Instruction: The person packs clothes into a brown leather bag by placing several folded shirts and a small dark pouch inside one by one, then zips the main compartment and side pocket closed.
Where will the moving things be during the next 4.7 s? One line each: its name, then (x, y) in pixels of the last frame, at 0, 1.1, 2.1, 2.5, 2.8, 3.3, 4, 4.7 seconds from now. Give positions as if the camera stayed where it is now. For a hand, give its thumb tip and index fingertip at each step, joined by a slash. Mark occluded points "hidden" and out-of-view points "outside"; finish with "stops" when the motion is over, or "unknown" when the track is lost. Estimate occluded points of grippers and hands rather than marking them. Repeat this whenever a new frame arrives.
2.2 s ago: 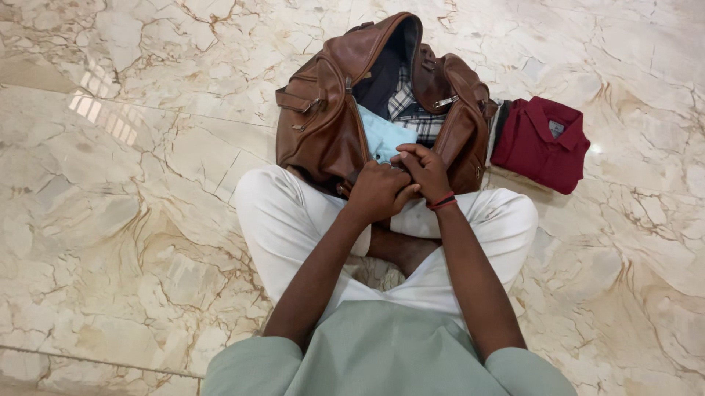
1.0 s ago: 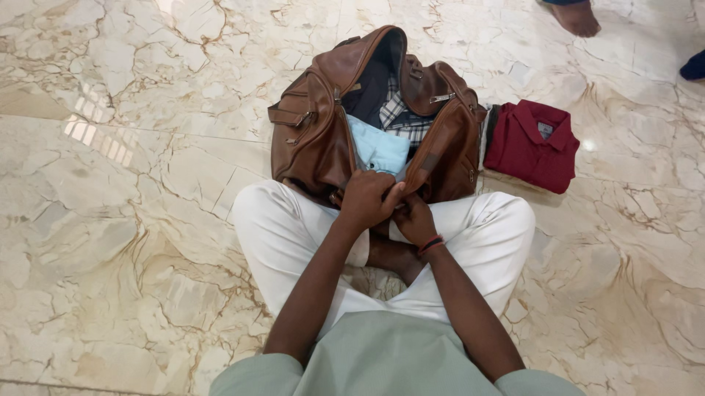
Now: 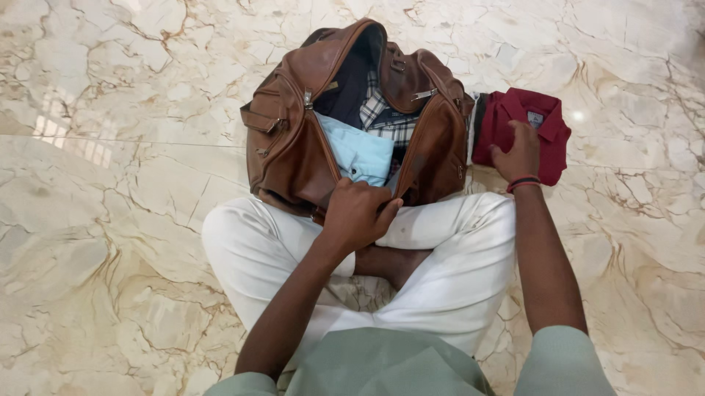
folded maroon shirt: (522, 134) (522, 118) (544, 27) (311, 96) (309, 93) (406, 21) (327, 110) (324, 92)
left hand: (400, 204)/(383, 212) (381, 203)/(372, 181) (282, 112)/(292, 108) (281, 118)/(291, 109) (281, 121)/(291, 111) (286, 120)/(297, 110) (282, 136)/(287, 129) (284, 140)/(286, 133)
right hand: (490, 149)/(510, 124) (519, 167)/(532, 142) (541, 58)/(571, 44) (354, 165)/(348, 140) (341, 154)/(334, 110) (403, 99)/(429, 71) (299, 155)/(300, 152) (300, 150)/(289, 108)

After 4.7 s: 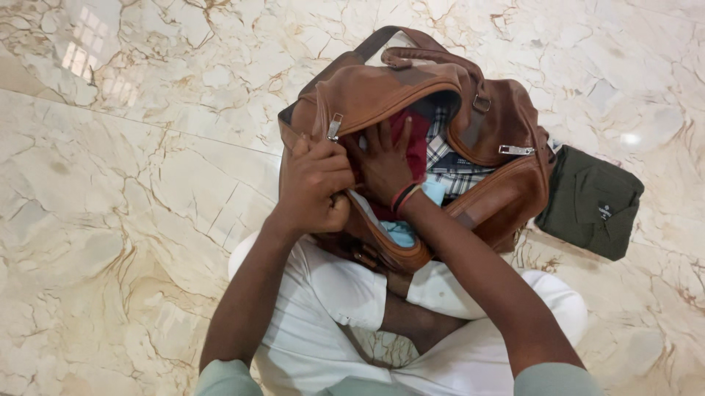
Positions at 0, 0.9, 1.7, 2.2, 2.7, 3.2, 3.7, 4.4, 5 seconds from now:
brown leather duffel bag: (415, 152) (430, 167) (421, 160) (425, 163) (436, 168) (423, 167) stops
folded maroon shirt: (397, 148) (401, 178) stops
folded dark green shirt: (590, 202) (590, 202) (590, 202) (590, 202) (590, 202) (590, 202) (590, 202) (600, 224) (605, 225)
left hand: (338, 197)/(342, 190) (338, 185)/(341, 183) (337, 180)/(347, 173) (336, 185)/(343, 179) (335, 183)/(345, 175) (260, 146)/(250, 132) (289, 206)/(280, 204) (286, 211)/(290, 211) (284, 211)/(287, 212)
right hand: (348, 179)/(345, 131) (409, 197)/(427, 147) (468, 166)/(488, 121) (575, 98)/(576, 107) (586, 153)/(609, 137) (545, 218)/(586, 197) (544, 232)/(579, 189) (551, 228)/(572, 187) (548, 230)/(580, 192)

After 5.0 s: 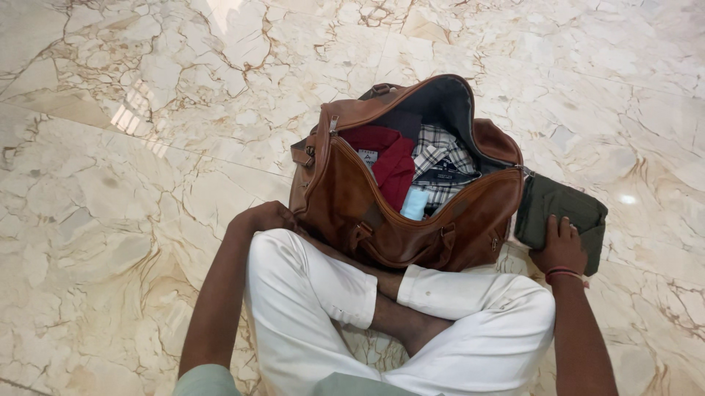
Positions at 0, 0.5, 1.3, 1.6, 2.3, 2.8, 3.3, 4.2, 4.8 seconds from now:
folded dark green shirt: (561, 222) (561, 218) (558, 203) (559, 206) (649, 177) (377, 162) (426, 146) (417, 158) (428, 156)
left hand: (291, 228)/(293, 229) (290, 227)/(292, 230) (284, 223)/(285, 228) (285, 227)/(287, 231) (287, 226)/(289, 229) (285, 226)/(287, 228) (284, 224)/(286, 227) (278, 229)/(279, 232) (280, 222)/(281, 226)
right hand: (530, 252)/(552, 215) (536, 248)/(554, 217) (545, 241)/(557, 220) (544, 248)/(566, 224) outside/(704, 188) (411, 201)/(393, 180) (435, 173)/(423, 153) (396, 183)/(422, 132) (395, 184)/(426, 143)

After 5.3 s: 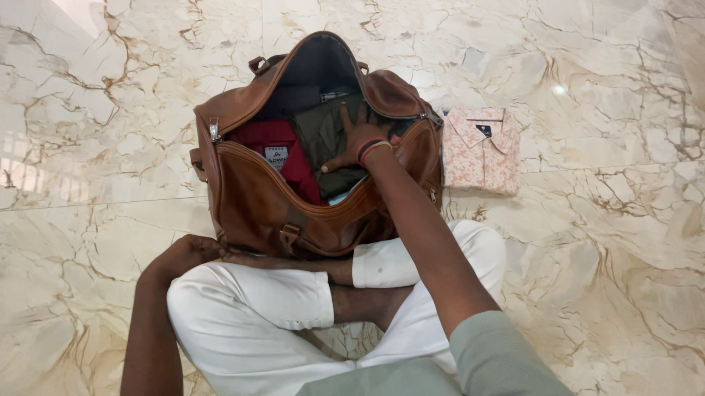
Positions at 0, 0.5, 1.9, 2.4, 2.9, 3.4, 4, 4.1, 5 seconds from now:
folded pink floral shirt: (481, 151) (481, 151) (481, 151) (481, 151) (481, 151) (481, 146) (551, 111) (578, 95) (282, 143)
left hand: (219, 255)/(222, 258) (219, 249)/(223, 255) (214, 246)/(216, 252) (218, 249)/(217, 254) (219, 252)/(222, 256) (204, 208)/(175, 169) (302, 234)/(286, 217) (303, 235)/(287, 217) (311, 233)/(283, 223)
right hand: (325, 174)/(344, 102) (330, 183)/(345, 111) (365, 176)/(347, 145) (351, 186)/(340, 161) (459, 178)/(476, 140) (478, 186)/(488, 152) (567, 119)/(567, 111) (616, 79)/(610, 66) (285, 200)/(267, 148)

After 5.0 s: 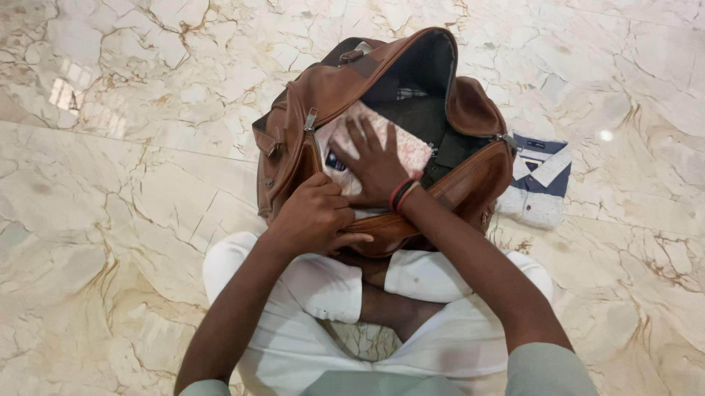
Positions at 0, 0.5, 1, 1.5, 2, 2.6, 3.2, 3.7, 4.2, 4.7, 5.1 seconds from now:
brown leather duffel bag: (383, 146) (381, 151) (396, 158) (401, 154) (401, 158) (403, 159) (402, 151) (394, 142) (404, 151) (409, 166) (409, 166)
folded pink floral shirt: (374, 148) (369, 157) (399, 179) (399, 179) (399, 179) (399, 179) hidden hidden hidden (415, 185) (380, 143)
folded white and navy shirt: (535, 180) (535, 180) (535, 180) (537, 188) (554, 193) outside (393, 124) (386, 124) (394, 116) (396, 101) (416, 57)
left hand: (368, 241)/(341, 224) (376, 241)/(349, 225) (369, 245)/(343, 230) (370, 245)/(349, 228) (373, 244)/(351, 223) (382, 126)/(385, 109) (374, 67)/(356, 74) (389, 78)/(361, 76) (364, 131)/(363, 96) (399, 197)/(381, 175) (398, 188)/(393, 171)
right hand: (337, 196)/(332, 140) (334, 184)/(322, 155) (513, 160)/(522, 138) (513, 228)/(517, 185) (525, 221)/(534, 195) (680, 206)/outside (374, 168)/(377, 132) (340, 154)/(354, 105) (370, 177)/(371, 122) (434, 119)/(407, 83) (460, 51)/(443, 12)

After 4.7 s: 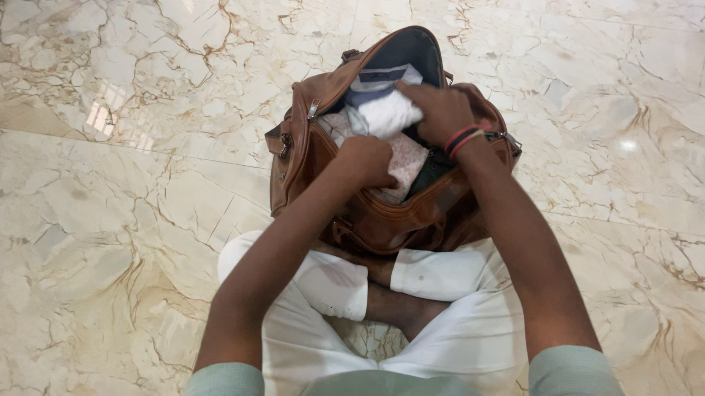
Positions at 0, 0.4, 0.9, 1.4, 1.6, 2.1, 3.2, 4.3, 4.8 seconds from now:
brown leather duffel bag: (391, 145) (391, 145) (391, 145) (391, 145) (391, 145) (391, 145) (391, 145) (376, 138) (379, 140)
folded pink floral shirt: (391, 163) (365, 134) (377, 116) (388, 143) (329, 119) (310, 111) (380, 138) (372, 147) (382, 127)
folded white and navy shirt: (386, 101) (401, 61) (431, 44) (411, 80) (422, 56) (418, 134) (434, 132) stops
left hand: (391, 189)/(375, 169) (394, 184)/(389, 169) (393, 143)/(400, 133) (379, 155)/(379, 153) (322, 103)/(318, 97) (303, 95)/(298, 86) (386, 177)/(382, 174) (353, 224)/(339, 211) (303, 157)/(292, 138)
right hand: (422, 117)/(395, 84) (441, 54)/(422, 20) (478, 27)/(469, 5) (450, 81)/(430, 50) (460, 64)/(443, 28) (433, 158)/(424, 153) (446, 153)/(449, 141) (328, 135)/(328, 106) (341, 145)/(332, 129)

